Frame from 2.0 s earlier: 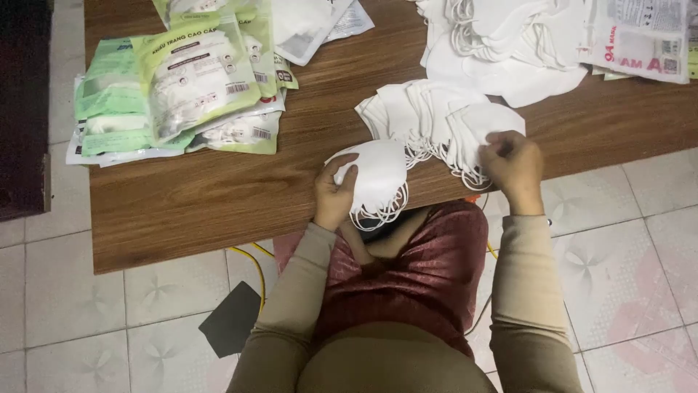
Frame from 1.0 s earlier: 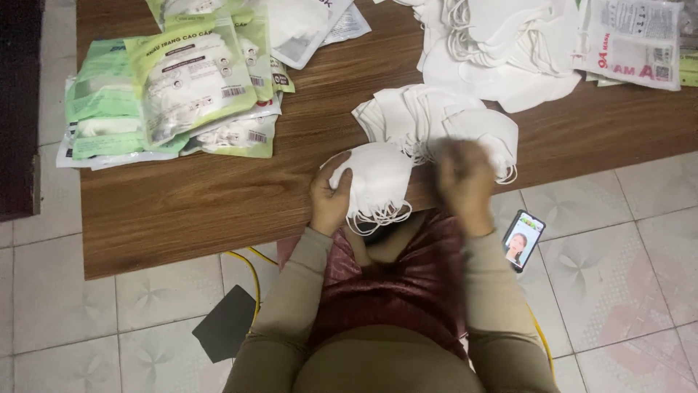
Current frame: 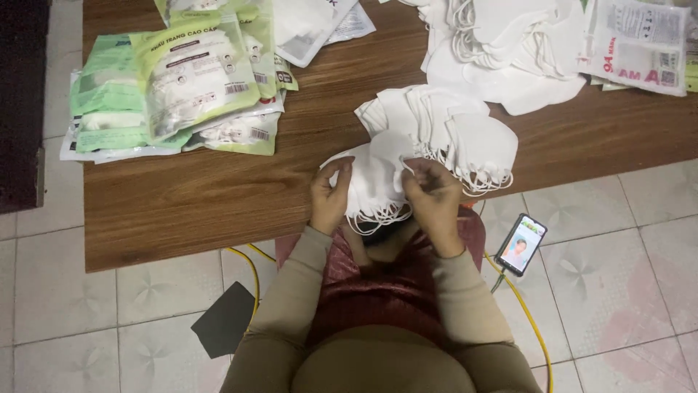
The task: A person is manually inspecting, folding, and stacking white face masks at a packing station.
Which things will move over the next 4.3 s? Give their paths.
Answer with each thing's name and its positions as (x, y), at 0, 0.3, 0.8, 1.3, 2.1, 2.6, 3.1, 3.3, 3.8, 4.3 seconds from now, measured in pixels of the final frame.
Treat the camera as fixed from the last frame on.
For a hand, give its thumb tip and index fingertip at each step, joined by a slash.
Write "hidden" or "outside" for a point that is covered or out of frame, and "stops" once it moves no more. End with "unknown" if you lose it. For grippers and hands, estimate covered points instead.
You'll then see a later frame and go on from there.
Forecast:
white face mask: (393, 158) (380, 164) (379, 170) (379, 170) hidden hidden hidden hidden hidden hidden
white face mask: (485, 142) (485, 142) (490, 136) (463, 141) (380, 171) (380, 172) hidden hidden hidden hidden
white face mask: hidden hidden hidden hidden (493, 138) (429, 142) (377, 171) (378, 172) (378, 172) hidden
white face mask: hidden hidden hidden hidden hidden hidden (482, 144) (485, 141) (440, 145) (377, 168)
right hand: (403, 176)/(406, 165) (370, 191)/(367, 181) (467, 162)/(477, 146) (442, 164)/(443, 154) (463, 161)/(472, 148) (431, 166)/(436, 160) (409, 175)/(411, 167) (449, 172)/(465, 157) (440, 170)/(437, 164) (383, 191)/(386, 182)

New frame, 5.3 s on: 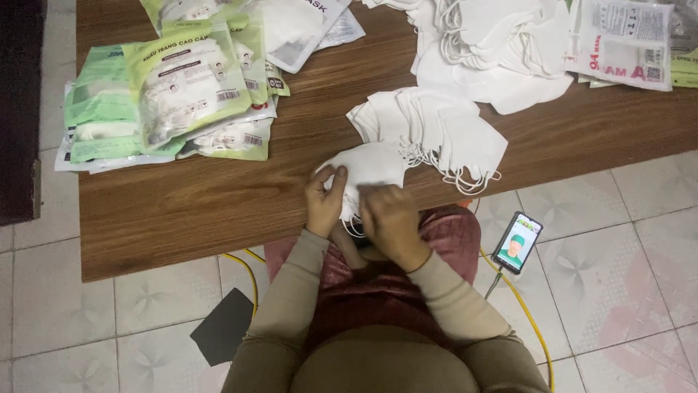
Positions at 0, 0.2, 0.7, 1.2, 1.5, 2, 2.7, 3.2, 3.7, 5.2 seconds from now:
stack of white masks: (366, 177) (366, 176) (370, 182) (372, 186) (367, 178) (372, 184) (370, 189) (364, 185) (373, 186) (361, 192)
white face mask: (476, 142) (476, 142) (478, 141) (420, 150) (383, 168) (385, 174) hidden hidden hidden hidden
white face mask: hidden hidden hidden hidden (477, 140) (475, 138) (425, 146) (373, 175) (380, 177) hidden
left hand: (343, 171)/(345, 168) (343, 171)/(345, 167) (344, 171)/(334, 153) (345, 172)/(348, 166) (343, 168)/(345, 163) (347, 170)/(339, 155) (348, 173)/(351, 166) (342, 174)/(339, 172) (346, 175)/(348, 166) (346, 176)/(349, 169)
right hand: (362, 201)/(365, 200) (346, 208)/(349, 199) (452, 168)/(458, 155) (420, 176)/(421, 167) (352, 207)/(353, 195) (436, 159)/(446, 142) (408, 176)/(407, 171) (410, 178)/(412, 165) (469, 163)/(467, 152) (391, 190)/(389, 183)

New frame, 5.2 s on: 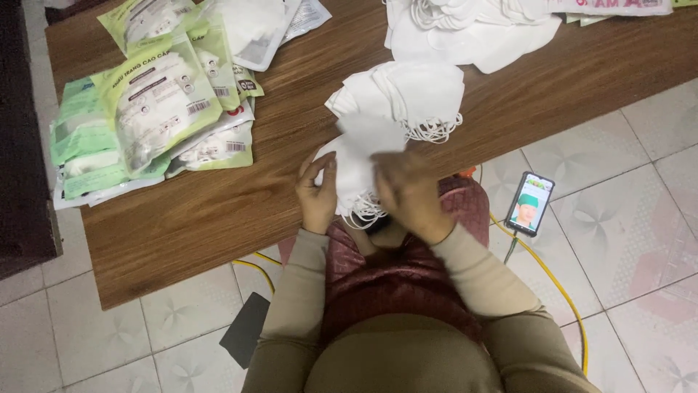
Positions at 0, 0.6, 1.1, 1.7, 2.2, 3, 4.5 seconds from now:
stack of white masks: (351, 177) (362, 170) (359, 170) (338, 158) (328, 158) (378, 116) (374, 115)
fanned pile of white masks: (401, 94) (401, 94) (401, 94) (401, 94) (401, 92) (472, 94) (536, 93)
white face mask: (371, 142) (361, 160) hidden hidden hidden hidden hidden
white face mask: (432, 90) (435, 90) (388, 121) (341, 143) (326, 147) hidden hidden
left hand: (333, 163)/(334, 155) (334, 162)/(312, 142) (335, 162)/(336, 154) (310, 148)/(315, 151) (294, 154)/(301, 157) (348, 109)/(348, 106) (301, 177)/(279, 164)
right hand: (377, 171)/(374, 163) (415, 135)/(419, 116) (416, 136)/(415, 130) (373, 139)/(370, 123) (346, 117)/(343, 109) (488, 114)/(507, 93) (349, 172)/(353, 145)

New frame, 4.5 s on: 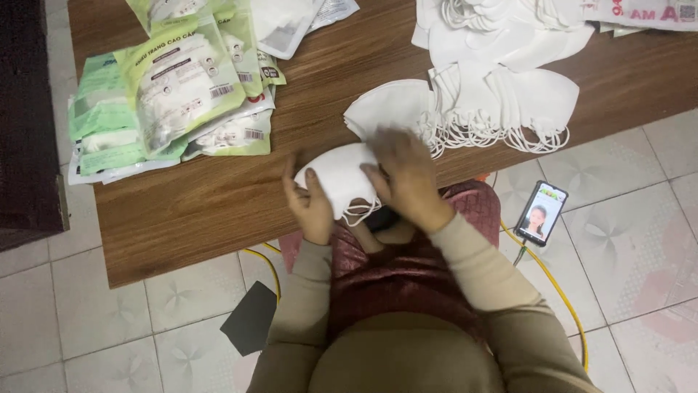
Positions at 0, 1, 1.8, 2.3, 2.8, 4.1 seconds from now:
stack of white masks: (390, 109) (474, 89) stops
stack of white masks: (341, 179) (385, 158) (395, 155) stops
white face mask: hidden hidden (478, 77) (467, 71) (402, 139) (395, 146)
left hand: (312, 168)/(290, 153) (356, 146)/(335, 122) (368, 141)/(348, 118) (367, 141)/(359, 120) (354, 135)/(369, 132) (366, 140)/(369, 126)
right hand: (361, 165)/(367, 138) (454, 133)/(476, 84) (479, 91)/(504, 65) (480, 82)/(501, 50) (418, 141)/(434, 122) (444, 122)/(446, 109)

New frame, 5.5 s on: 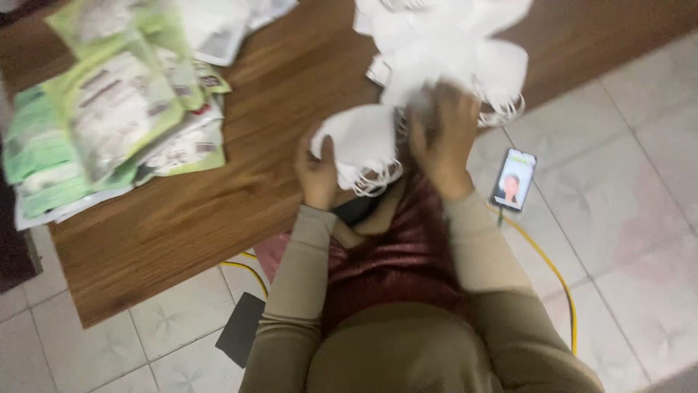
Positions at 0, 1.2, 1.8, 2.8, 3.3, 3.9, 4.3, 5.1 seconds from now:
white face mask: (425, 72) (361, 143) (363, 139) hidden hidden hidden hidden hidden
white face mask: hidden (428, 63) (421, 58) (351, 138) (363, 141) hidden hidden hidden
white face mask: hidden hidden hidden (433, 65) (434, 68) (369, 121) (356, 136) (363, 139)
left hand: (328, 139)/(319, 124) (310, 131)/(323, 128) (331, 138)/(328, 127) (328, 138)/(324, 128) (334, 141)/(335, 131) (309, 133)/(328, 127) (330, 137)/(328, 125) (335, 141)/(335, 131)
right hand: (412, 111)/(426, 90) (373, 134)/(372, 117) (421, 70)/(457, 34) (365, 135)/(374, 117) (455, 69)/(489, 44) (402, 114)/(414, 107) (380, 132)/(387, 125) (445, 68)/(473, 23)

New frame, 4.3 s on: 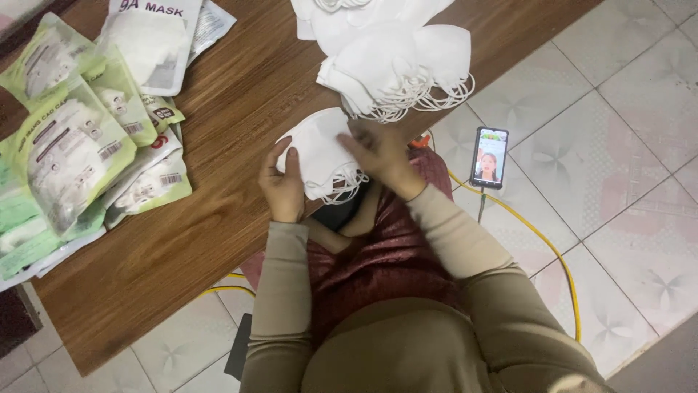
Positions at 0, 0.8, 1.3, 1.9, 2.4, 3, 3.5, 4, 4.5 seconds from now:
white face mask: (377, 57) (376, 59) (352, 93) (328, 147) (330, 147) hidden hidden hidden hidden
white face mask: hidden hidden hidden hidden (380, 63) (333, 135) (328, 148) stops
right hand: (341, 137)/(348, 128) (395, 62)/(412, 14) (385, 76)/(392, 59) (380, 75)/(385, 63) (414, 62)/(414, 40) (359, 133)/(362, 122) (358, 169)/(351, 157) (404, 59)/(393, 41) (404, 61)/(408, 41)

